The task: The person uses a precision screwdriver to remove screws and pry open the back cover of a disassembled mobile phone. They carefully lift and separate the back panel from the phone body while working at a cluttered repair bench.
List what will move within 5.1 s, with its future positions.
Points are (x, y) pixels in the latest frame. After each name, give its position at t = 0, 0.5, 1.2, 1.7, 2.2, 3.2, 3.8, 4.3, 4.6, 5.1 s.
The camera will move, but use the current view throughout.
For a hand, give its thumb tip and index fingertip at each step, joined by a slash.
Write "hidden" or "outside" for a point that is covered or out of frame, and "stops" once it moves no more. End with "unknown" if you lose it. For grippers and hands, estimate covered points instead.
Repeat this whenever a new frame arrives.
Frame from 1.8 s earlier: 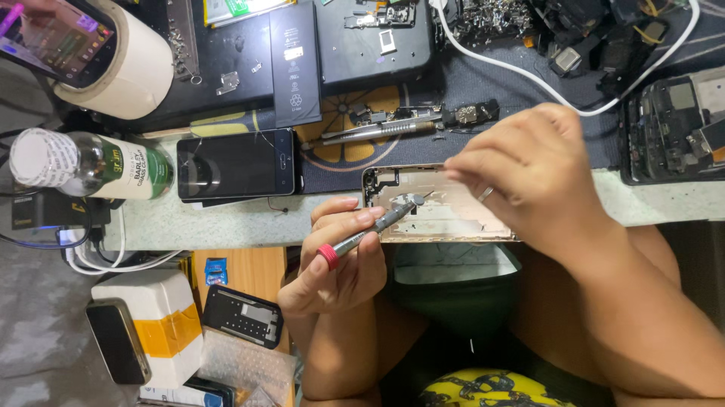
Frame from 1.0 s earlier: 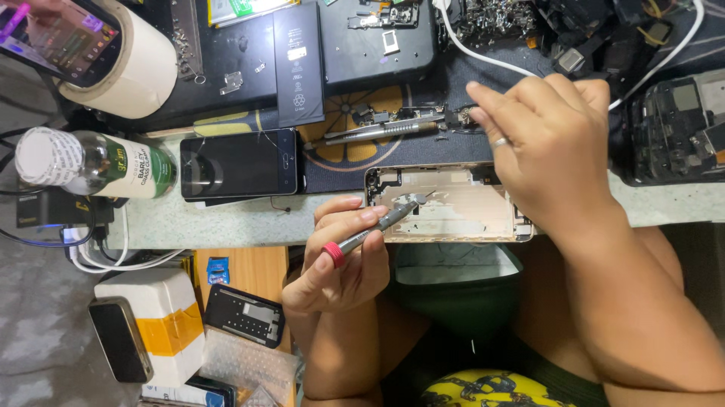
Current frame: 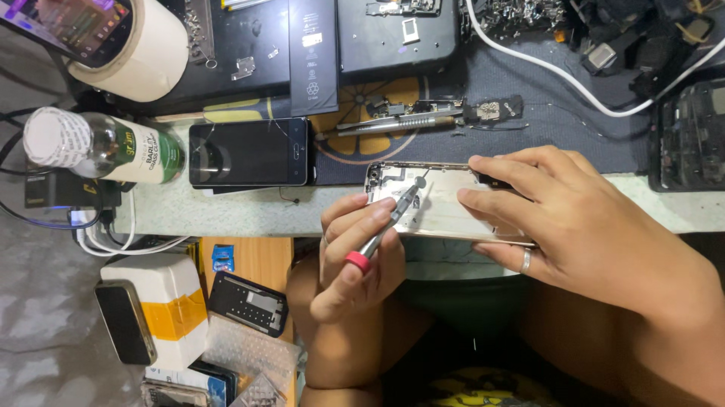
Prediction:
precision screwdriver with red cap: (387, 224) (376, 216) (392, 215) (394, 215) (397, 218) (398, 217) stops
left hand: (390, 226)/(348, 263) (380, 220)/(349, 253) (399, 220)/(371, 254) (402, 218)/(374, 255) (406, 229)/(374, 265) (406, 229)/(377, 264) unknown

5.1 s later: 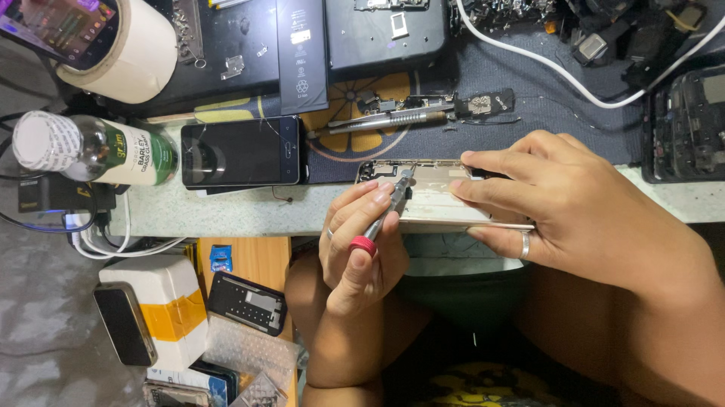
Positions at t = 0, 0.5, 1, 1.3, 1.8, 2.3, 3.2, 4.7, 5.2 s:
precision screwdriver with red cap: (387, 208) (387, 207) (390, 207) (399, 209) (403, 210) (409, 206) (397, 205) (395, 204) (385, 201)
left hand: (393, 214)/(355, 248) (390, 214)/(357, 246) (399, 217)/(368, 254) (409, 221)/(397, 253) (424, 223)/(393, 262) (411, 225)/(392, 250) (408, 219)/(376, 255) (401, 208)/(372, 247) (390, 204)/(354, 242)

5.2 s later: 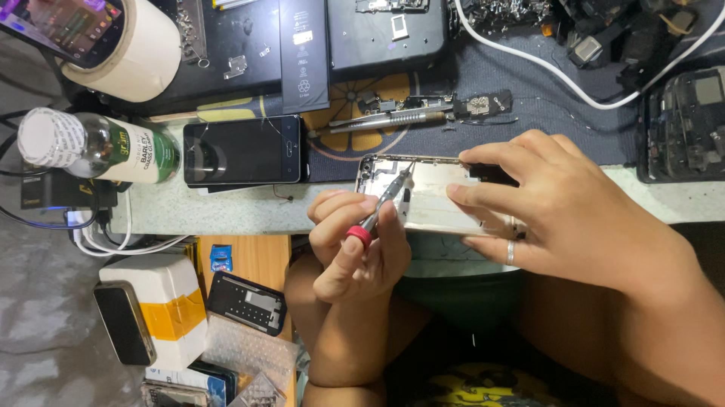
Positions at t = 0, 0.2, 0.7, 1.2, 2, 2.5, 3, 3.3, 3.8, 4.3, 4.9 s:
precision screwdriver with red cap: (384, 201) (382, 205) (376, 211) (384, 214) (376, 205) (366, 208) (372, 206) (372, 206) (366, 192) (393, 215) (315, 192)
rose-gold phone back housing: (442, 196) (441, 198) (442, 193) (442, 193) (442, 193) (446, 192) (446, 191) (446, 192) (447, 194) (433, 192) (425, 199)
left hand: (389, 205)/(354, 241) (380, 213)/(342, 246) (357, 218)/(314, 233) (381, 230)/(329, 243) (371, 222)/(325, 240) (343, 221)/(326, 224) (366, 224)/(362, 200) (372, 225)/(334, 250) (361, 207)/(313, 215) (411, 241)/(385, 255) (304, 206)/(261, 214)
right hand: (473, 245)/(452, 196) (477, 247)/(456, 198) (468, 245)/(474, 166) (455, 192)/(452, 175) (497, 112)/(494, 89) (505, 237)/(469, 178) (513, 222)/(467, 179) (516, 211)/(486, 181) (515, 211)/(496, 185) (504, 216)/(481, 187) (467, 246)/(476, 190)

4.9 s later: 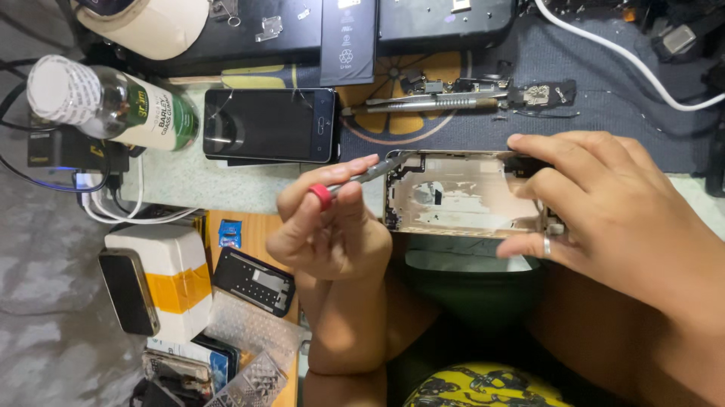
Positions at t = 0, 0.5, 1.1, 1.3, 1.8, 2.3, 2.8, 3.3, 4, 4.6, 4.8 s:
precision screwdriver with red cap: (362, 176) (385, 198) (385, 182) (389, 183) (391, 184) (399, 193) (408, 182) (389, 166) (378, 164) (373, 150) (369, 154)
rose-gold phone back housing: (471, 193) (480, 195) (493, 194) (495, 194) (496, 194) (495, 194) (500, 194) (496, 194) (496, 191) (493, 191) (489, 192)
left hand: (347, 191)/(301, 197) (405, 199)/(366, 209) (412, 178)/(348, 193) (415, 178)/(353, 194) (418, 174)/(358, 188) (426, 191)/(378, 202) (428, 173)/(383, 178) (414, 165)/(343, 165) (402, 157)/(326, 158) (399, 151)/(324, 140) (395, 154)/(318, 149)
right hand: (508, 248)/(527, 189) (468, 194)/(471, 138) (469, 158)/(454, 150) (469, 157)/(453, 149) (465, 158)/(454, 151) (472, 157)/(455, 152) (478, 159)/(454, 152) (461, 159)/(451, 151) (450, 174)/(455, 161) (449, 167)/(454, 162) (446, 163)/(445, 159)

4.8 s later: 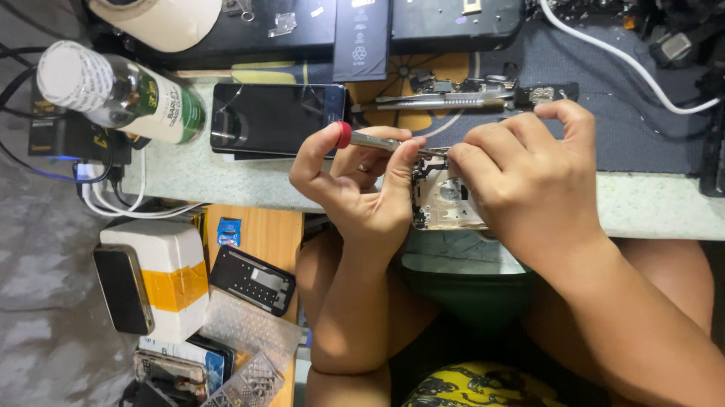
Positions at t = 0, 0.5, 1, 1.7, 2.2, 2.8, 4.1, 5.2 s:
precision screwdriver with red cap: (389, 144) (390, 166) (382, 161) (381, 157) (366, 165) (374, 163) (350, 178) (350, 193)
left hand: (412, 145)/(340, 135) (418, 158)/(348, 167) (410, 156)/(341, 159) (409, 151)/(339, 152) (394, 158)/(315, 167) (405, 155)/(331, 160) (383, 184)/(316, 184) (385, 190)/(307, 192)
right hand: (461, 156)/(461, 152) (455, 159)/(462, 155) (455, 171)/(463, 160) (441, 229)/(428, 194) (441, 185)/(444, 143) (445, 166)/(477, 132) (444, 154)/(461, 139) (458, 180)/(438, 158)

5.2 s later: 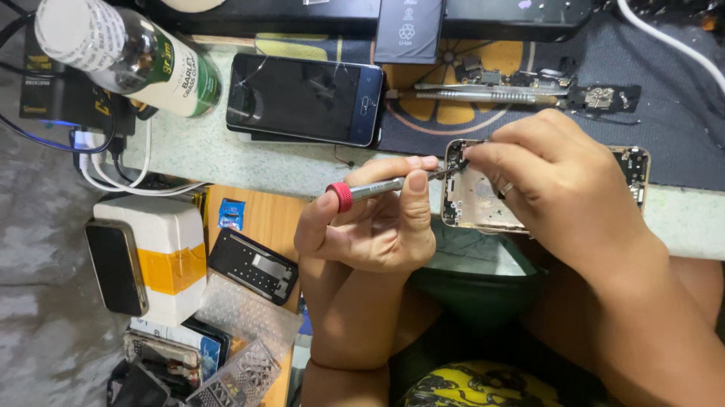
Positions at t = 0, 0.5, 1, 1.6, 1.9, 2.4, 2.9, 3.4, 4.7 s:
precision screwdriver with red cap: (390, 185) (412, 191) (417, 192) (409, 190) (403, 190) (401, 191) (409, 188) (411, 197) (413, 194)
left hand: (424, 184)/(347, 182) (445, 161)/(363, 183) (443, 177)/(379, 201) (437, 174)/(369, 200) (432, 181)/(364, 201) (423, 190)/(370, 212) (435, 181)/(374, 203) (434, 191)/(389, 201) (435, 176)/(383, 200)
right hand: (494, 176)/(478, 152) (475, 160)/(479, 148) (477, 168)/(473, 145) (460, 169)/(471, 152) (463, 171)/(472, 154) (466, 170)/(472, 151) (477, 165)/(479, 138) (480, 170)/(495, 138) (482, 163)/(498, 141)

